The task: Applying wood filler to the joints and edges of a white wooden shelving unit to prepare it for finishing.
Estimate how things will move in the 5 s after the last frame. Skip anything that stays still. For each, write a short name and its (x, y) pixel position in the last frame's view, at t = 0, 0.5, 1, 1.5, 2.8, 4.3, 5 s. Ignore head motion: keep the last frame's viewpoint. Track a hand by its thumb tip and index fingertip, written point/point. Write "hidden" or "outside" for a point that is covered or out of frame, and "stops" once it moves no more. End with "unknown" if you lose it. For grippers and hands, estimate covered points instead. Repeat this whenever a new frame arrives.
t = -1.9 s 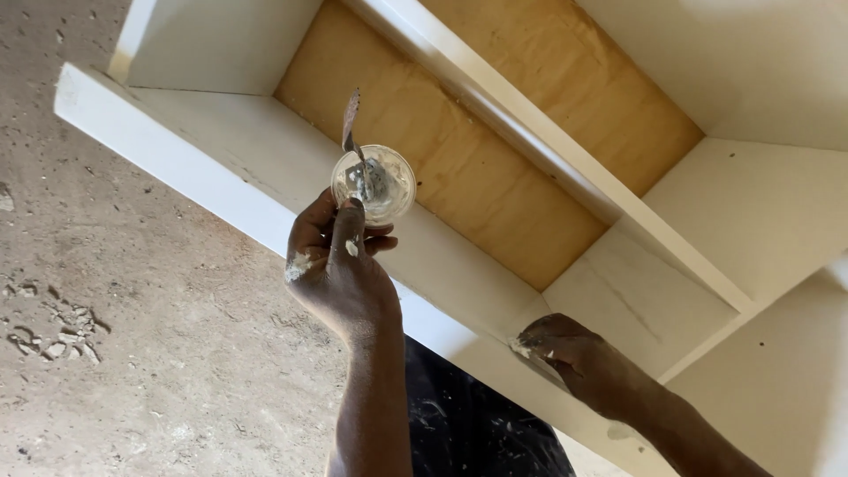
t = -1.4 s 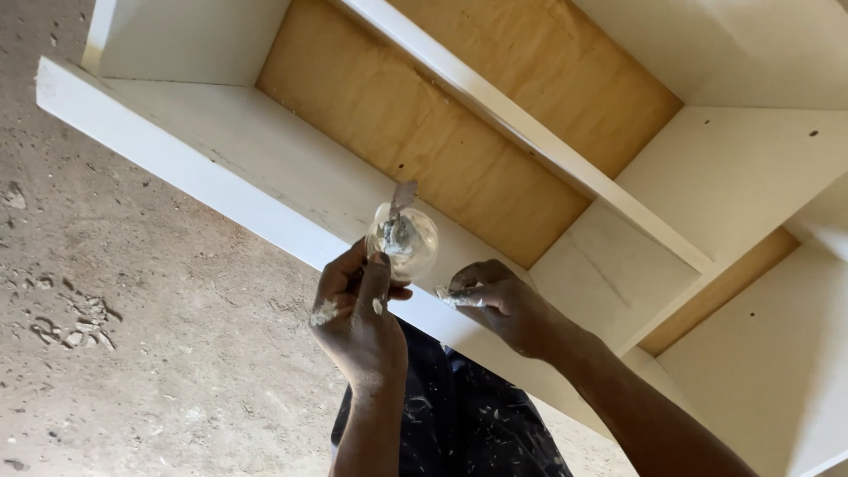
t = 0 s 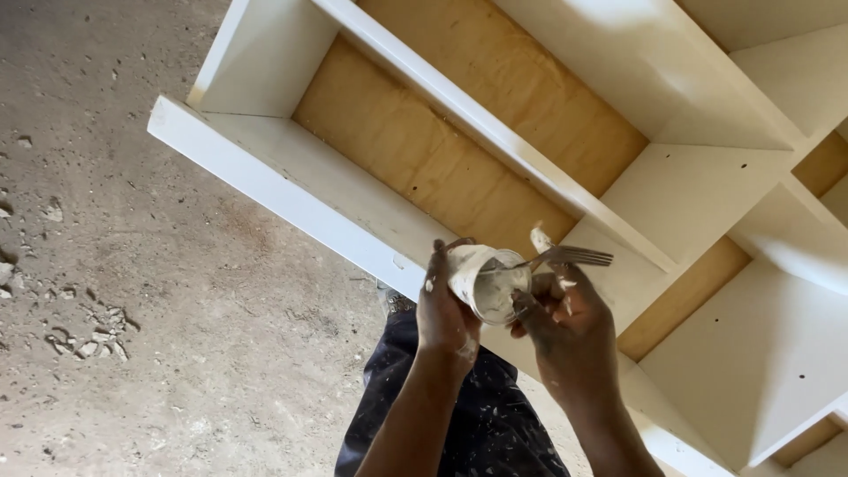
small plastic cup of filler: (488, 281) (508, 279) (535, 303) (557, 313) (503, 250) (490, 240) (508, 255)
metal fork: (541, 260) hidden hidden hidden hidden (512, 220) (531, 239)
lump of white filler putty: (541, 240) (551, 234) hidden hidden (536, 257) (514, 321) (518, 319)
left hand: (438, 244)/(475, 236) (468, 234)/(490, 238) (513, 263)/(522, 259) (529, 264)/(546, 275) (486, 256)/(483, 251) (469, 243)/(466, 237) (488, 263)/(486, 258)
right hand: (514, 293)/(540, 232) (529, 284)/(519, 269) (540, 322)/(537, 319) (572, 340)/(566, 341) (523, 275)/(527, 266) (519, 331)/(512, 330) (517, 323)/(515, 322)

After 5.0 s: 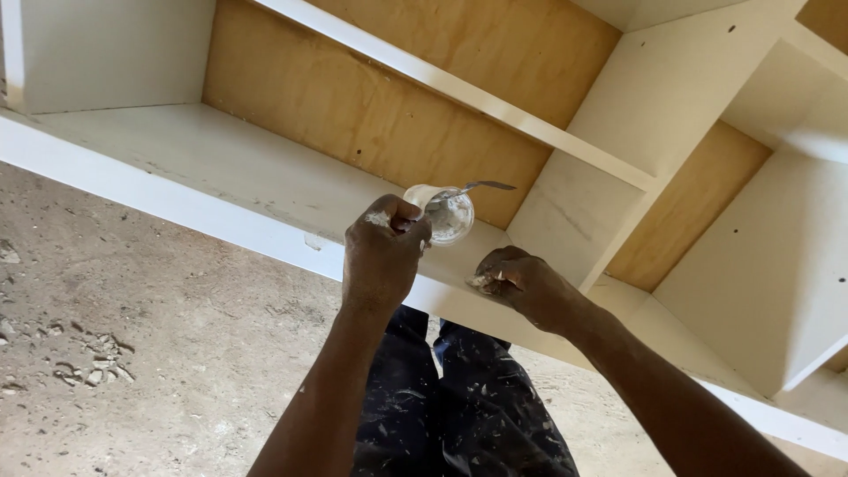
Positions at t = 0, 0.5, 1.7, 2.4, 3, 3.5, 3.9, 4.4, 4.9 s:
small plastic cup of filler: (443, 213) (471, 221) (518, 259) (524, 259) (549, 281) (517, 261) (517, 266) (518, 271) (504, 256)
metal fork: (466, 188) (498, 199) (544, 236) (582, 289) (616, 336) (583, 259) (571, 272) (573, 255) (537, 229)
lump of white filler putty: (482, 281) (529, 307) (601, 310) (563, 250) hidden hidden hidden hidden (561, 249)
left hand: (419, 228)/(419, 222) (447, 234)/(446, 228) (497, 273)/(493, 276) (497, 215)/(505, 220) (537, 240)/(527, 248) (550, 253)/(531, 236) (524, 279)/(534, 271) (495, 242)/(490, 237) (491, 216)/(482, 216)
right hand: (481, 286)/(481, 285) (540, 315)/(526, 318) (576, 309)/(592, 333) (545, 283)/(554, 252) (544, 299)/(544, 305) (521, 280)/(519, 289) (531, 303)/(532, 309) (537, 288)/(537, 298) (567, 253)/(566, 256)

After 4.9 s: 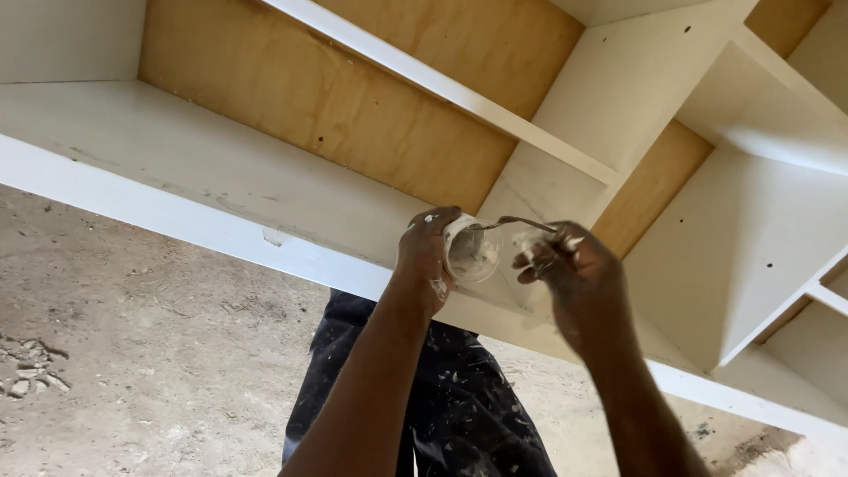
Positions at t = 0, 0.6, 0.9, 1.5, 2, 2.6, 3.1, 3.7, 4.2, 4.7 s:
small plastic cup of filler: (470, 249) (487, 259) (488, 262) (477, 243) (479, 282) (467, 313) (313, 328) (267, 337) (272, 329) (307, 333)
metal fork: (504, 221) (521, 234) (525, 240) (518, 226) (525, 273) (513, 308) (328, 299) (312, 303) (300, 307) (324, 300)
lump of white filler putty: (527, 242) (546, 279) (512, 296) (529, 310) (542, 312) (549, 305) (452, 279) (257, 209) (223, 194) (261, 227)
left hand: (458, 209)/(449, 208) (470, 218)/(451, 215) (471, 222)/(453, 217) (458, 207)/(441, 200) (462, 244)/(456, 232) (454, 269)/(449, 252) (275, 293)/(288, 277) (243, 298)/(253, 285) (244, 295)/(248, 292) (265, 316)/(277, 300)
right hand: (533, 246)/(532, 250) (546, 288)/(541, 284) (517, 302)/(512, 296) (535, 317)/(526, 316) (539, 319)/(534, 309) (535, 316)/(532, 319) (442, 282)/(442, 285) (259, 217)/(261, 206) (232, 196)/(217, 192) (274, 233)/(265, 238)

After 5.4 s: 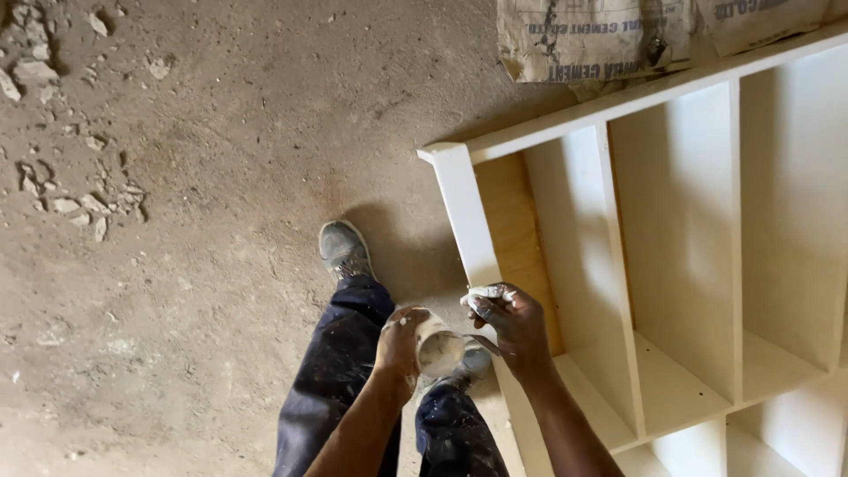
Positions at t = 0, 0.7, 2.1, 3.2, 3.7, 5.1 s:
small plastic cup of filler: (436, 347) (345, 254) (396, 248) (400, 185) (408, 155) (436, 135)
metal fork: (474, 339) (384, 243) (437, 235) (424, 175) (434, 151) (462, 134)
lump of white filler putty: (480, 295) (387, 198) (409, 237) (519, 208) (522, 173) (468, 157)
left hand: (425, 315)/(425, 306) (328, 226)/(339, 220) (375, 212)/(380, 215) (394, 161)/(399, 155) (398, 114)/(404, 128) (428, 105)/(436, 108)
right hand: (476, 301)/(472, 300) (380, 209)/(379, 208) (406, 246)/(395, 253) (519, 209)/(506, 211) (519, 181)/(516, 177) (469, 159)/(460, 173)

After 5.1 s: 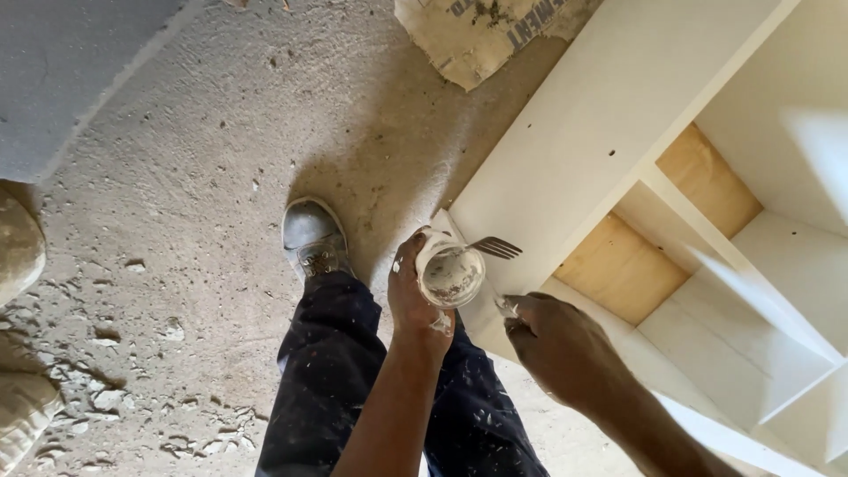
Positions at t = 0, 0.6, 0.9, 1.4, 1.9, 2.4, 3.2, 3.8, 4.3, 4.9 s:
small plastic cup of filler: (449, 270) (438, 271) (441, 272) (437, 270) (438, 269) (436, 266) (449, 266) (447, 271) (511, 357) outside
metal fork: (474, 246) (462, 245) (466, 247) (461, 246) (463, 246) (461, 242) (477, 243) (475, 246) (556, 333) outside
lump of white filler putty: (506, 306) (522, 309) (502, 309) (509, 318) (497, 312) (508, 317) (526, 327) (536, 328) outside hidden
left hand: (419, 248)/(427, 232) (409, 240)/(418, 233) (412, 239)/(419, 233) (409, 241)/(416, 230) (412, 237)/(419, 232) (440, 264)/(426, 231) (425, 234)/(427, 228) (442, 259)/(432, 232) (500, 358)/(500, 303) outside
right hand: (513, 322)/(509, 324) (525, 321)/(516, 316) (500, 337)/(497, 305) (510, 345)/(510, 316) (496, 340)/(498, 299) (472, 334)/(492, 303) (526, 340)/(515, 358) (530, 337)/(524, 353) (666, 460)/outside unknown

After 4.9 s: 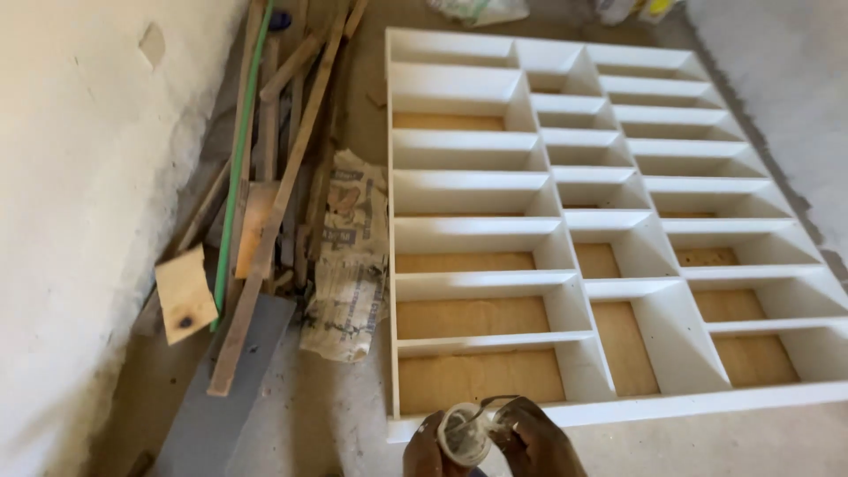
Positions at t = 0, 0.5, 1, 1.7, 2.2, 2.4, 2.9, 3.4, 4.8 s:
small plastic cup of filler: (465, 433) outside outside outside outside outside outside outside outside
metal fork: (482, 404) outside outside outside outside outside outside outside outside
lump of white filler putty: (498, 421) outside outside outside outside outside outside outside outside
left hand: (445, 408)/(450, 413) (412, 474)/outside outside outside outside outside outside outside outside
right hand: (490, 424)/(486, 418) outside outside outside outside outside outside outside outside

